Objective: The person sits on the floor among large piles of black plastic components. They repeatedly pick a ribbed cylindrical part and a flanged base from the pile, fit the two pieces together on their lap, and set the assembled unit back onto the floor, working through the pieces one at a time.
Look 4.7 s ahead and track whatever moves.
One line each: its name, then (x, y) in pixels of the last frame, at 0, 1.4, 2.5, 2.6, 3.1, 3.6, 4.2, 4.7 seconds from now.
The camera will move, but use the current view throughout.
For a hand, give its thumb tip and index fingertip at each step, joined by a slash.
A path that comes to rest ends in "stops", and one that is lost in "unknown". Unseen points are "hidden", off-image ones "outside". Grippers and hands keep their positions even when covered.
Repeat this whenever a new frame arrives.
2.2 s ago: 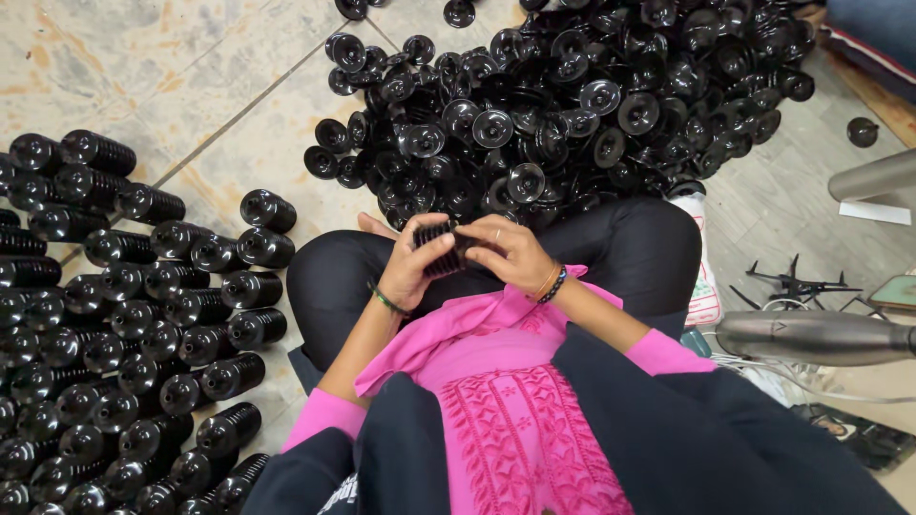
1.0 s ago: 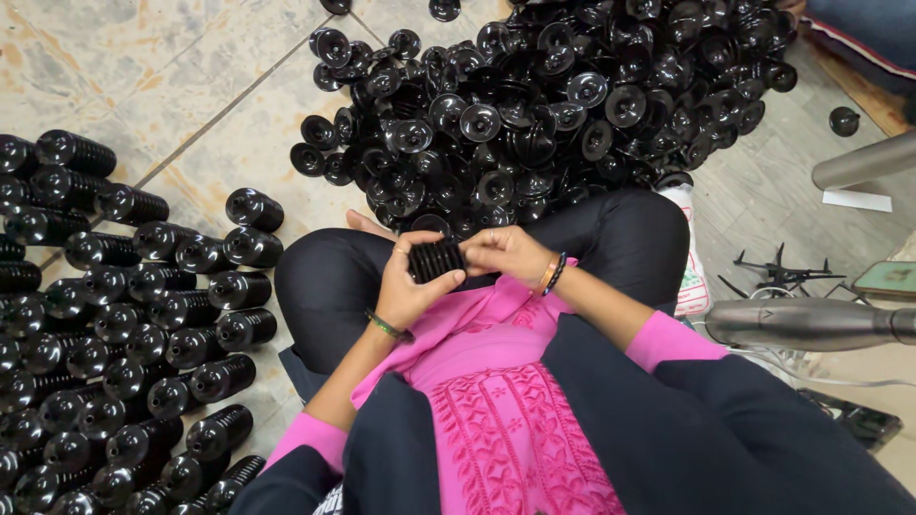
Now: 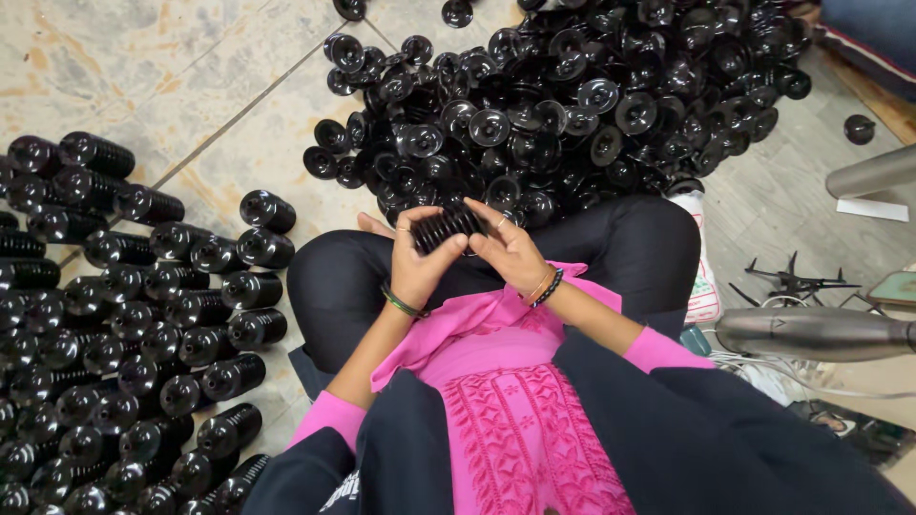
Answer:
ribbed stack of black plastic discs: (447, 227) (234, 342) (179, 301) (161, 301) (139, 310) (139, 310) hidden hidden
ribbed stack of black plastic discs: (268, 210) (268, 210) (268, 210) (268, 210) (268, 210) (233, 199) hidden hidden
ribbed stack of black plastic discs: (266, 248) (266, 248) (266, 248) (266, 248) (266, 248) (243, 236) hidden hidden
ribbed stack of black plastic discs: (252, 289) (252, 289) (252, 289) (252, 289) (252, 289) (214, 257) hidden hidden
ribbed stack of black plastic discs: (218, 253) (218, 253) (218, 253) (218, 253) (218, 253) (183, 221) hidden hidden
left hand: (457, 238)/(434, 212) (262, 319)/(209, 363) (192, 264)/(155, 356) (176, 267)/(138, 359) (303, 288)/(284, 278) (281, 226)/(282, 193) (170, 277)/(137, 255) (361, 142)/(314, 132)
right hand: (473, 241)/(467, 202) (465, 212)/(463, 169) (462, 215)/(453, 190) (463, 216)/(453, 191) (457, 223)/(449, 197) (454, 225)/(446, 199) (459, 226)/(453, 198) (486, 212)/(475, 205)

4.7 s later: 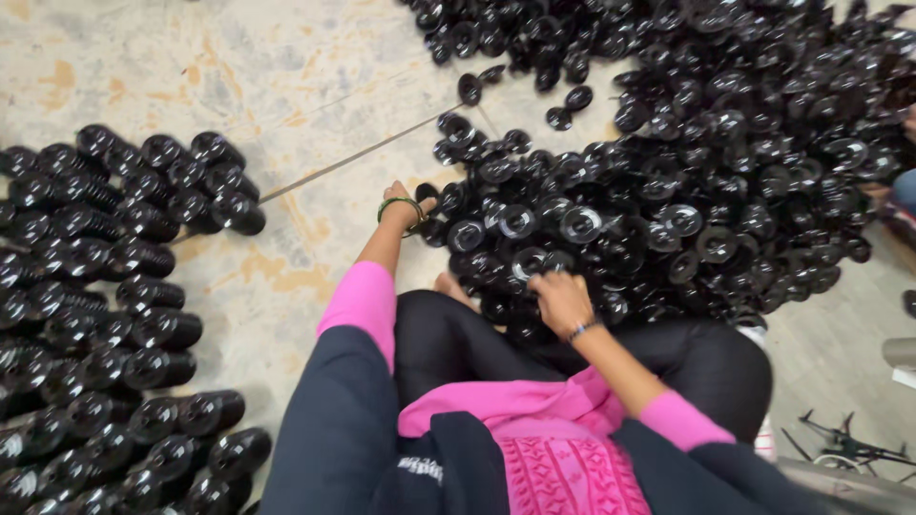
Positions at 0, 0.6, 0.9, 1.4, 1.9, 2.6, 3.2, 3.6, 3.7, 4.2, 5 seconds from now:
ribbed stack of black plastic discs: hidden hidden (525, 269) (545, 296) (502, 309) (497, 316) (502, 297) (509, 306) (510, 304) (505, 294) (500, 282)
left hand: (438, 204)/(397, 186) (507, 233)/(507, 221) (514, 267)/(512, 254) (531, 290)/(533, 281) (481, 271)/(504, 278) (495, 285)/(491, 282) (499, 273)/(500, 272) (499, 276)/(502, 274) (500, 276)/(504, 275) (496, 271)/(500, 270) (517, 287)/(505, 269)
right hand: (541, 297)/(532, 288) (585, 274)/(580, 261) (575, 276)/(572, 262) (548, 297)/(555, 274) (522, 319)/(530, 284) (519, 318)/(519, 286) (539, 288)/(549, 279) (530, 303)/(523, 285) (531, 305)/(527, 282) (522, 313)/(526, 279) (566, 269)/(574, 259)

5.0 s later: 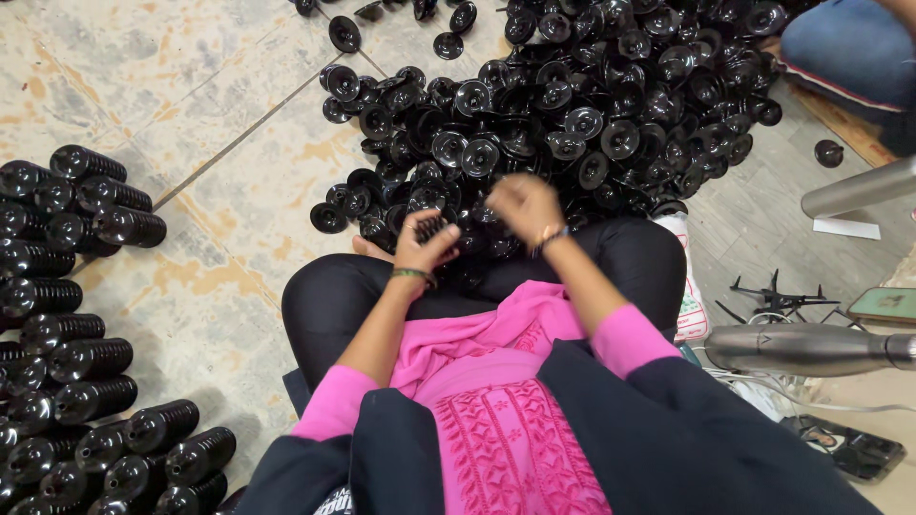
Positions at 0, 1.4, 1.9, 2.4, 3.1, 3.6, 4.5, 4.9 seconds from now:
ribbed stack of black plastic discs: (432, 230) (462, 241) (435, 226) (453, 237) (445, 223) (460, 224) (238, 344) (220, 345)
left hand: (449, 231)/(435, 215) (475, 253)/(463, 227) (448, 223)/(439, 210) (471, 251)/(454, 223) (436, 211)/(439, 203) (448, 234)/(445, 209) (272, 322)/(209, 349) (264, 338)/(215, 381)
right hand: (491, 201)/(499, 189) (497, 223)/(499, 232) (526, 189)/(539, 192) (487, 241)/(480, 232) (497, 213)/(497, 188) (482, 211)/(478, 205) (500, 146)/(494, 108) (510, 169)/(517, 138)

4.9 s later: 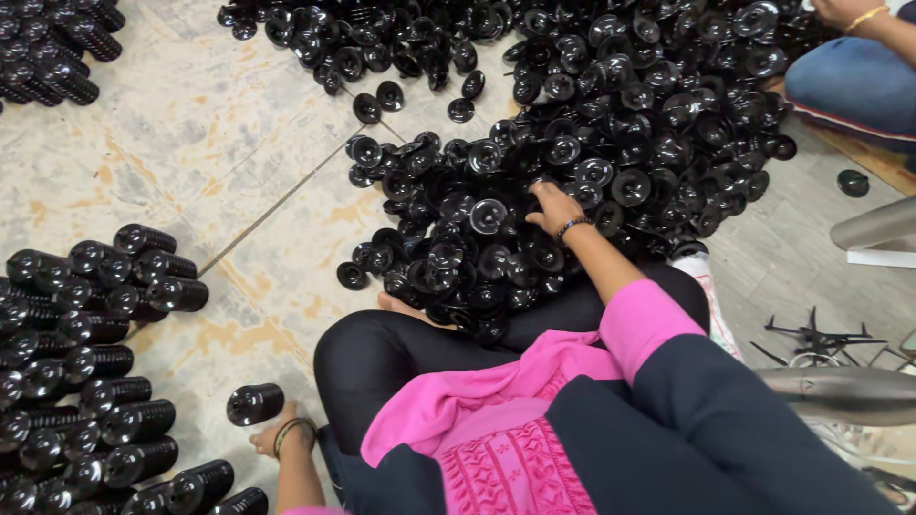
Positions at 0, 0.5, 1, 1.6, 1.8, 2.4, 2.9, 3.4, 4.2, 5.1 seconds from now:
ribbed stack of black plastic discs: hidden (472, 279) (462, 300) (466, 313) (476, 309) (470, 311) (473, 316) (441, 291) (471, 301) (461, 291)
left hand: (295, 392)/(249, 436) (407, 301)/(395, 286) (456, 292)/(460, 265) (481, 315)/(471, 290) (477, 309)/(467, 285) (452, 297)/(469, 284) (501, 322)/(477, 284) (428, 274)/(436, 273) (459, 286)/(468, 278) (461, 280)/(458, 270)
right hand: (527, 216)/(531, 187) (477, 289)/(475, 262) (495, 280)/(488, 274) (480, 314)/(463, 304) (482, 304)/(474, 292) (484, 302)/(482, 301) (490, 306)/(477, 300) (518, 277)/(517, 252) (493, 302)/(485, 282) (490, 295)/(498, 261)

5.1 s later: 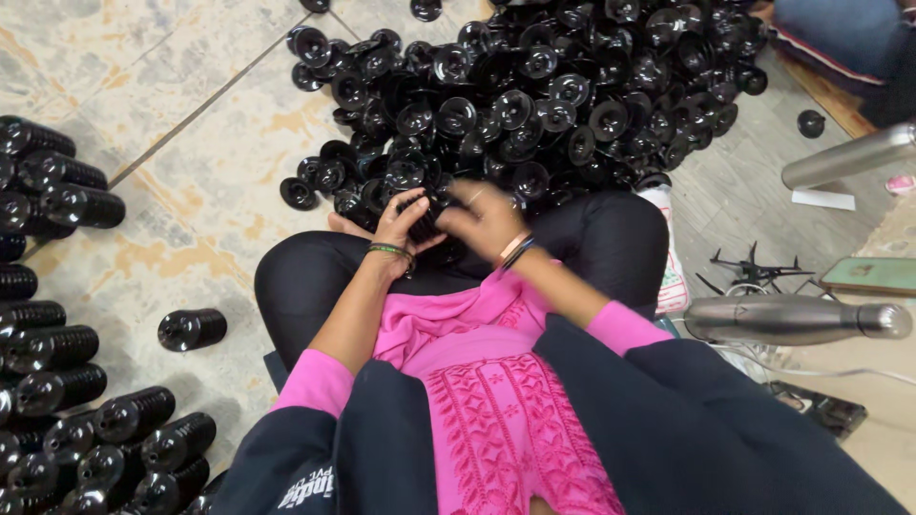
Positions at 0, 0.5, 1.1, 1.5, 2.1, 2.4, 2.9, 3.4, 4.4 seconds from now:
ribbed stack of black plastic discs: (421, 216) (432, 228) (401, 207) (416, 213) (425, 217) (430, 218) (416, 212) (411, 207) (424, 209)
left hand: (421, 204)/(419, 194) (446, 231)/(437, 206) (399, 190)/(390, 182) (408, 199)/(405, 187) (425, 214)/(417, 194) (448, 231)/(431, 201) (418, 203)/(410, 187) (414, 195)/(406, 185) (430, 212)/(414, 189)
right hand: (452, 221)/(462, 185) (460, 213)/(455, 212) (443, 210)/(442, 198) (463, 196)/(460, 176) (460, 210)/(454, 201) (470, 209)/(465, 210) (444, 161)/(448, 159) (468, 152)/(472, 133) (468, 209)/(458, 200)

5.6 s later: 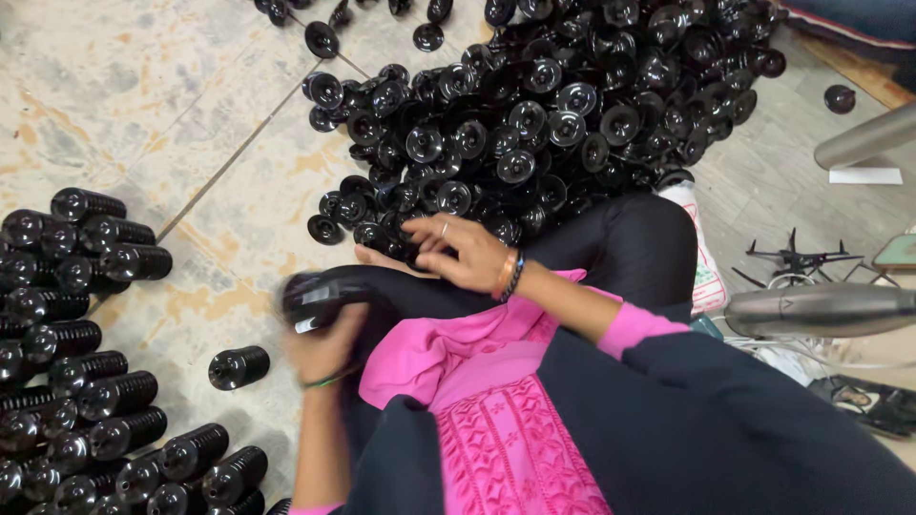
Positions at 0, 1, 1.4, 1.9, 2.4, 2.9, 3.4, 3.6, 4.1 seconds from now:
ribbed stack of black plastic discs: (318, 300) (227, 380) stops
small stack of black plastic discs: hidden hidden hidden (424, 239) (449, 256) (440, 261) (427, 264) (433, 267) (387, 237)
left hand: (355, 311)/(320, 289) (299, 374)/(253, 404) (387, 267)/(376, 247) (414, 241)/(411, 228) (444, 259)/(433, 249) (439, 263)/(442, 233) (407, 232)/(424, 226) (422, 237)/(436, 227) (382, 210)/(381, 206)
right hand: (430, 260)/(415, 230) (501, 241)/(494, 236) (496, 231)/(492, 230) (484, 220)/(477, 213) (471, 255)/(459, 247) (457, 247)/(448, 239) (440, 265)/(433, 256) (443, 263)/(436, 256) (430, 255)/(422, 228)

